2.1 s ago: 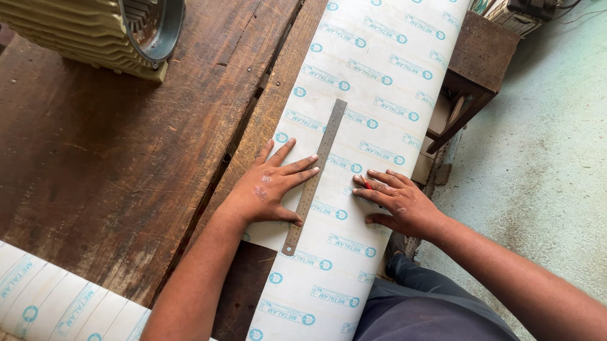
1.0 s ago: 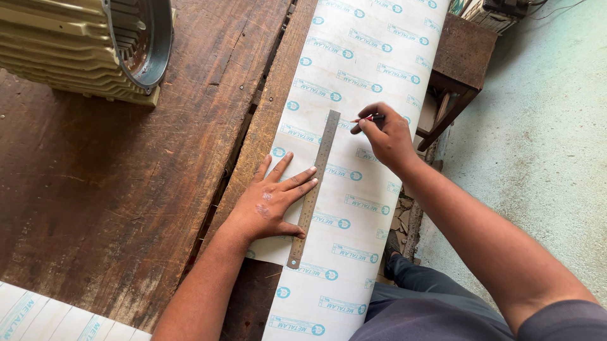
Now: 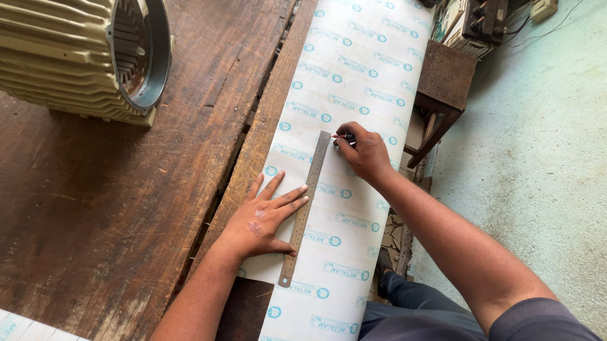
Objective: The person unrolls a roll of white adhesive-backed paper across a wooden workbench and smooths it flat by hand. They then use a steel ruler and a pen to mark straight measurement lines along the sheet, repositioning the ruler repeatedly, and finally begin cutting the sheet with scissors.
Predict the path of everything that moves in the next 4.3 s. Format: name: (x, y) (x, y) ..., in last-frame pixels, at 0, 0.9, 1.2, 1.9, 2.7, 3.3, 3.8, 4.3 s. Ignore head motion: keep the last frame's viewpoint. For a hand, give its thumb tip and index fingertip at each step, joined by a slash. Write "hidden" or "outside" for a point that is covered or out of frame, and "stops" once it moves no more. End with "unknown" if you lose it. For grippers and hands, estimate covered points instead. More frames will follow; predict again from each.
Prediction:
steel ruler: (305, 208) (306, 208) (306, 207) (308, 207) (304, 203) (305, 166) (328, 103) (334, 90)
red pen: (343, 136) (342, 148) (331, 192) (303, 282) (349, 180) (347, 165) (343, 171) (341, 178)
left hand: (293, 261)/(308, 195) (293, 262)/(308, 196) (293, 261)/(308, 198) (292, 262)/(309, 198) (293, 250)/(303, 193) (298, 203)/(304, 165) (318, 139)/(331, 97) (322, 140)/(334, 93)
right hand: (339, 140)/(340, 134) (338, 150)/(337, 143) (330, 196)/(325, 188) (312, 287)/(302, 279) (350, 194)/(343, 184) (342, 192)/(344, 171) (342, 195)/(342, 177) (342, 197)/(337, 183)

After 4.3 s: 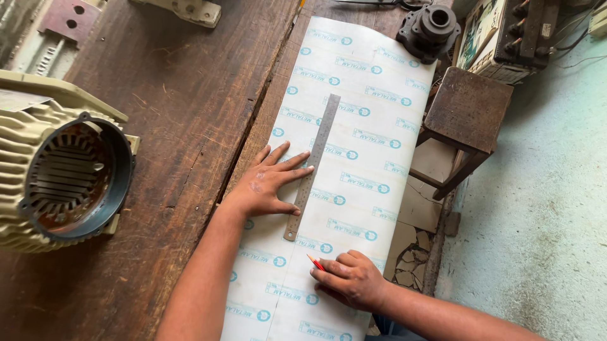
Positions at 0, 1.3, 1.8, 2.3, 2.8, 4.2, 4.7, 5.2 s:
steel ruler: (313, 168) (315, 169) (316, 169) (316, 168) (316, 168) (310, 162) (318, 117) (332, 93)
red pen: (319, 265) (354, 106) (354, 110) (348, 104) (349, 108) (348, 167) (346, 157) (375, 38)
left hand: (299, 224)/(314, 169) (298, 230)/(317, 169) (298, 233)/(317, 171) (299, 232)/(318, 170) (299, 230)/(317, 169) (299, 202)/(309, 162) (305, 154)/(320, 116) (321, 135)/(339, 87)
right hand: (319, 289)/(313, 273) (352, 108)/(354, 105) (349, 110)/(351, 110) (341, 108)/(347, 107) (340, 112)/(345, 112) (343, 174)/(340, 166) (344, 154)/(336, 147) (369, 33)/(364, 34)

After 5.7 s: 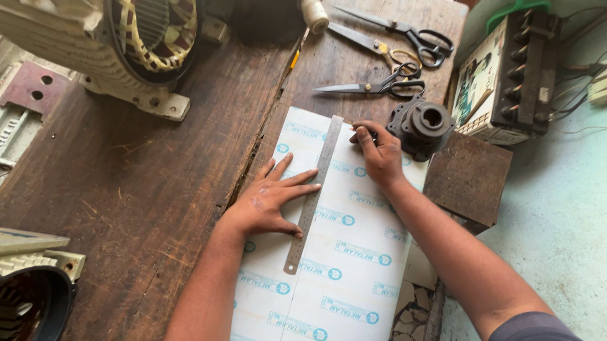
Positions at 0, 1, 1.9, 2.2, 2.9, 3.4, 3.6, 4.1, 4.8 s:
steel ruler: (314, 194) (316, 195) (317, 195) (318, 195) (319, 194) (312, 192) (308, 190) (288, 209) outside
red pen: (360, 131) (362, 131) (357, 121) (356, 122) (335, 217) (339, 225) (333, 220) (324, 217) outside
left hand: (297, 246)/(322, 186) (301, 250)/(325, 188) (303, 251)/(325, 188) (302, 251)/(324, 188) (303, 245)/(322, 188) (309, 227)/(312, 186) (311, 212)/(303, 181) (261, 265)/(252, 256) outside
right hand: (359, 130)/(356, 127) (360, 130)/(355, 129) (356, 118)/(354, 119) (353, 118)/(351, 120) (328, 219)/(327, 213) (341, 225)/(335, 226) (330, 216)/(325, 217) (313, 203)/(310, 204) outside

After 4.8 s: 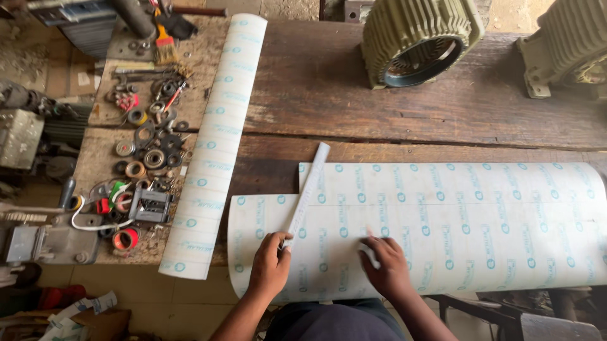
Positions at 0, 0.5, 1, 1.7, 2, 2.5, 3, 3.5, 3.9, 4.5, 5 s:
steel ruler: (305, 196) (298, 205) stops
red pen: (371, 240) (329, 227) (331, 219) (314, 171) (311, 171) (314, 178) (311, 194) (312, 195) (309, 199) (311, 207) (313, 202)
left hand: (290, 248)/(290, 237) (301, 232)/(310, 198) (299, 243)/(298, 191) (299, 247)/(296, 191) stops
right hand: (363, 253)/(364, 241) (324, 248)/(322, 231) (327, 226)/(327, 215) (309, 170)/(307, 164) (305, 172)/(304, 165) (310, 175)/(312, 174) (306, 194)/(307, 190) (307, 194)/(308, 190) (306, 199)/(307, 195) (305, 208)/(308, 207) (307, 199)/(308, 195)

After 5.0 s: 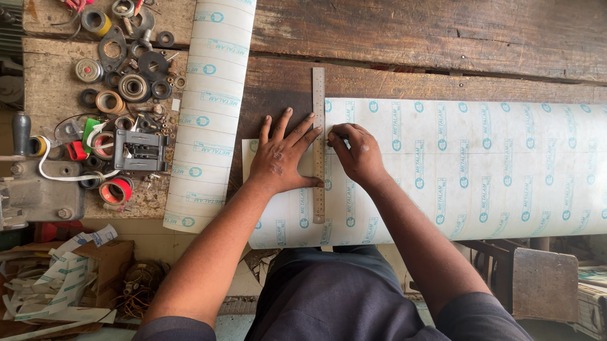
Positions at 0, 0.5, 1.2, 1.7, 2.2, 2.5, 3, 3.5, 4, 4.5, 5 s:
steel ruler: (319, 145) (312, 147) (313, 138) (317, 149) (317, 149) (317, 149) (317, 149) (317, 149) (317, 151) (314, 134) (336, 117)
red pen: (338, 140) (372, 134) (382, 183) (403, 186) (437, 182) (447, 179) (445, 175) (440, 173) (442, 169) outside (554, 168)
white paper sheet with blue logos and a notched corner: (446, 170) (446, 170) (446, 170) (446, 170) (446, 170) (406, 172) (413, 163) (454, 170) (449, 170) (400, 162) (423, 148)
left hand: (321, 193)/(320, 129) (323, 167)/(312, 124) (320, 194)/(309, 182) (373, 195)/(382, 193) (271, 219)/(258, 222) (258, 199)/(250, 199) (237, 187)/(230, 188) (260, 205)/(234, 191) (315, 207)/(298, 181) (358, 186)/(329, 151) (360, 163)/(328, 123)
right hand: (332, 137)/(332, 132) (374, 137)/(370, 128) (377, 197)/(374, 182) (398, 210)/(394, 192) (428, 196)/(427, 183) (426, 205)/(437, 177) (422, 199)/(436, 168) (419, 197)/(433, 167) (418, 194)/(434, 164) outside (555, 160)/(558, 166)

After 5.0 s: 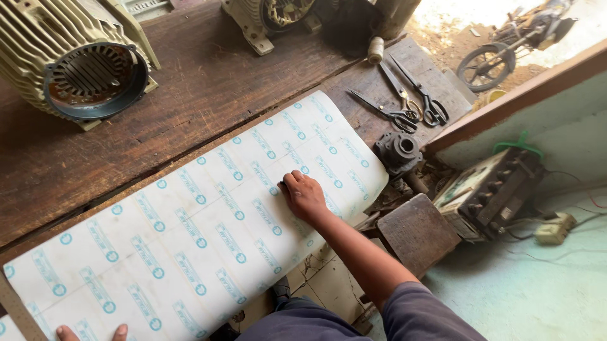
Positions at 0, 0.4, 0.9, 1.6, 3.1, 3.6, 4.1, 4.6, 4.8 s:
steel ruler: (17, 311) (14, 306) outside outside outside outside outside outside outside
red pen: (284, 188) hidden hidden hidden hidden hidden outside outside outside
white paper sheet with blue logos and a notched corner: (185, 242) (184, 238) (207, 231) (210, 234) (204, 234) stops
black flanged metal housing: (398, 152) (398, 152) (389, 149) (270, 217) (174, 286) stops
left hand: (123, 305)/(50, 301) (120, 313)/(43, 311) (115, 318)/(46, 319) (109, 321)/(35, 323) outside outside outside outside outside
right hand: (278, 183)/(287, 184) (343, 150)/(337, 145) (371, 159)/(407, 135) (270, 244)/(259, 207) outside outside outside outside outside

